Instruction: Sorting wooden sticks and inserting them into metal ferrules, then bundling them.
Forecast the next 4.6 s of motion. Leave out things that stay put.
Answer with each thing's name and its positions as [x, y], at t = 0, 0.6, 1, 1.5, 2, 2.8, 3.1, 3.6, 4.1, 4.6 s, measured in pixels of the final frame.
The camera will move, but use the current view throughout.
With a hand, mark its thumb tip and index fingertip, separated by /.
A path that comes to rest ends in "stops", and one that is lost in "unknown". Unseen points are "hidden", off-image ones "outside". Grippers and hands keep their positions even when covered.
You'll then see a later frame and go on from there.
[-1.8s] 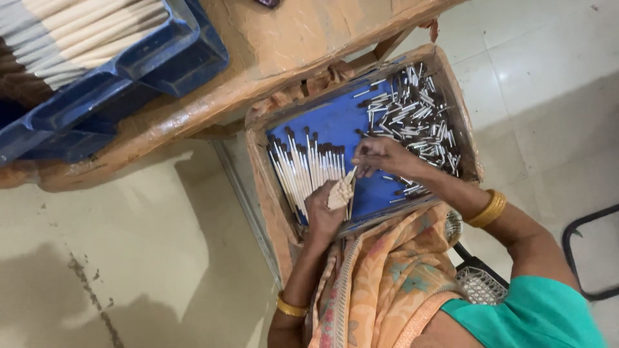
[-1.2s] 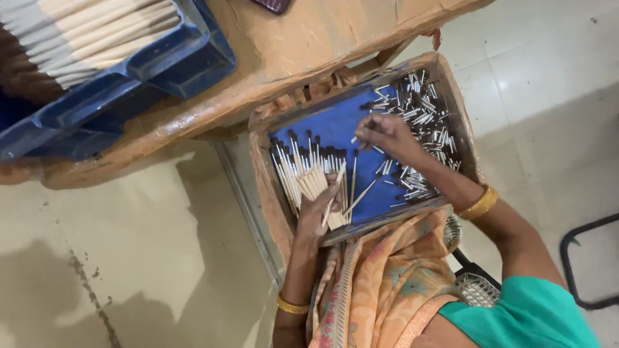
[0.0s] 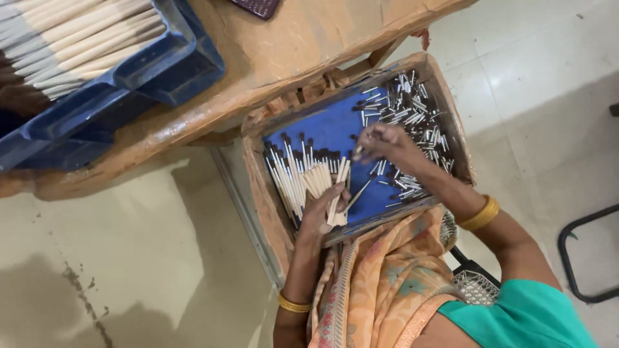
bundle of wooden sticks: [323, 189] [329, 189] [313, 182] [327, 187] [315, 197] [332, 192] [317, 199] [323, 192] [324, 191] [318, 189]
thin wooden brush: [339, 181] [342, 178] [350, 195] stops
thin wooden brush: hidden hidden hidden [351, 171] [348, 186] hidden hidden hidden hidden hidden
thin wooden brush: hidden hidden hidden hidden hidden [351, 177] [365, 168] [365, 168] [365, 168] [360, 154]
thin wooden brush: hidden hidden hidden hidden hidden hidden hidden hidden [349, 181] [347, 198]
left hand: [340, 185]/[339, 178] [331, 192]/[328, 187] [325, 186]/[316, 172] [347, 181]/[349, 172] [329, 201]/[325, 191] [346, 190]/[343, 180] [327, 204]/[327, 197] [337, 184]/[340, 179] [342, 187]/[343, 181] [322, 191]/[319, 180]
right hand: [362, 139]/[359, 141] [362, 134]/[359, 131] [372, 98]/[368, 90] [363, 149]/[361, 151] [374, 104]/[368, 91] [355, 159]/[357, 160] [371, 114]/[361, 98] [364, 131]/[366, 121] [361, 155]/[361, 155] [368, 164]/[378, 161]

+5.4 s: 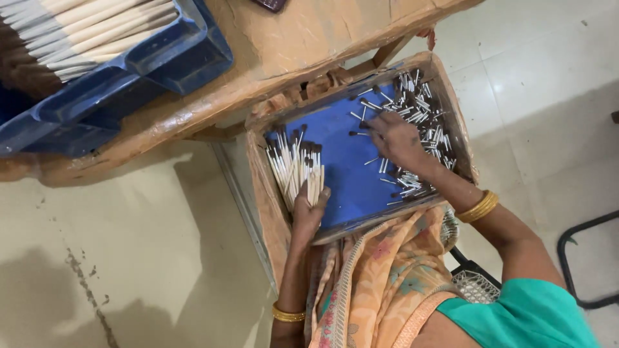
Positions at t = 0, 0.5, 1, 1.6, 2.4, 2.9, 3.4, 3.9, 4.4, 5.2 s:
bundle of wooden sticks: [314, 187] [328, 189] [339, 197] [315, 189] [316, 192] [308, 187] [310, 186] [322, 186] [312, 196] [320, 189]
thin wooden brush: hidden [354, 177] [350, 183] [330, 172] [330, 172] hidden hidden hidden hidden hidden
thin wooden brush: hidden hidden hidden hidden hidden hidden [325, 169] [348, 167] [337, 178] [337, 178]
left hand: [329, 191]/[323, 180] [344, 187]/[347, 181] [342, 196]/[341, 189] [330, 184]/[333, 178] [323, 193]/[321, 189] [323, 184]/[310, 173] [326, 181]/[321, 169] [344, 182]/[343, 174] [322, 199]/[323, 191] [335, 186]/[336, 183]
right hand: [375, 136]/[370, 125] [368, 151]/[366, 153] [359, 167]/[358, 167] [357, 145]/[359, 144] [350, 131]/[351, 126] [364, 122]/[358, 116] [352, 125]/[353, 119] [356, 153]/[355, 154] [351, 116]/[349, 103] [354, 156]/[353, 158]

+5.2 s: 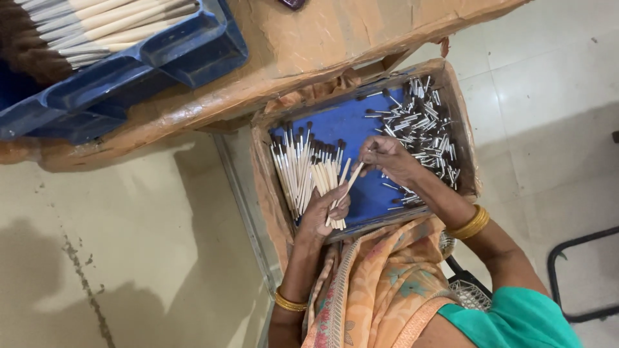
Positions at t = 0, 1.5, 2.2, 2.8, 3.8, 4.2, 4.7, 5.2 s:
bundle of wooden sticks: [329, 189] [332, 193] [327, 186] [341, 193] [333, 188] [310, 190] [322, 193] [317, 189]
thin wooden brush: hidden hidden hidden hidden [350, 172] [363, 174] stops
left hand: [345, 186]/[346, 183] [336, 194]/[336, 185] [339, 184]/[344, 174] [337, 195]/[338, 184] [337, 188]/[337, 179] [322, 189]/[326, 183] [340, 187]/[343, 181] [327, 184]/[331, 176]
right hand: [365, 156]/[364, 158] [363, 152]/[363, 150] [365, 147]/[365, 146] [360, 157]/[363, 154] [354, 153]/[356, 151] [359, 123]/[361, 109] [353, 157]/[353, 159] [382, 166]/[375, 157]

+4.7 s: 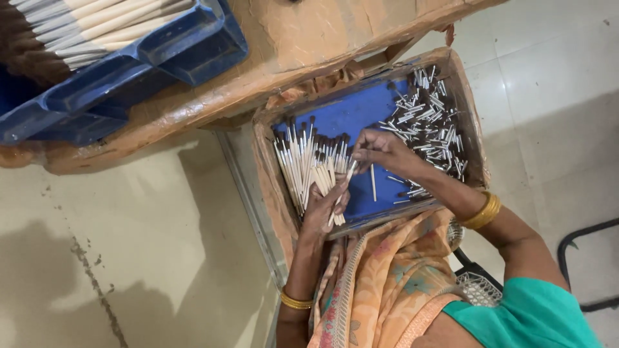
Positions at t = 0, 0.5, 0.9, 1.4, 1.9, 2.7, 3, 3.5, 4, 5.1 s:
bundle of wooden sticks: [327, 188] [322, 184] [333, 187] [335, 189] [348, 193] [334, 179] [343, 188] [354, 188] [335, 191] [340, 183]
thin wooden brush: hidden hidden hidden hidden hidden [345, 174] [368, 169] [361, 171] [367, 169] hidden
left hand: [345, 181]/[348, 175] [331, 178]/[335, 170] [345, 179]/[348, 169] [350, 182]/[353, 174] [344, 190]/[348, 177] [348, 178]/[353, 170] [358, 180]/[363, 173] [348, 190]/[352, 175] [349, 188]/[353, 178] [345, 192]/[344, 177]
right hand: [358, 151]/[358, 153] [388, 159]/[379, 151] [376, 142]/[372, 143] [379, 148]/[376, 149] [373, 159]/[373, 160] [384, 133]/[383, 133] [384, 143]/[381, 146] [373, 152]/[375, 153] [380, 116]/[385, 111] [392, 138]/[378, 121]

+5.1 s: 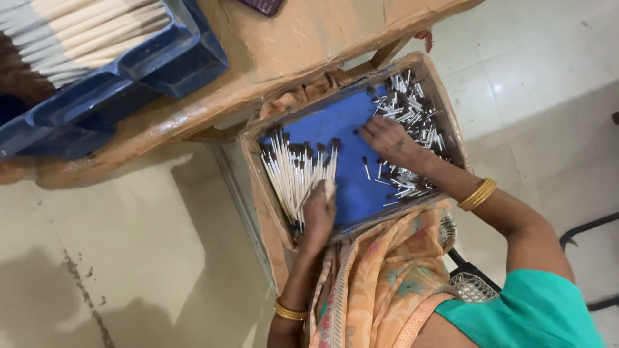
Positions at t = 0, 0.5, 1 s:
left hand: [334, 197]/[333, 182] [340, 185]/[347, 179] [331, 196]/[333, 182]
right hand: [377, 143]/[362, 127] [365, 148]/[363, 150] [358, 136]/[364, 132]

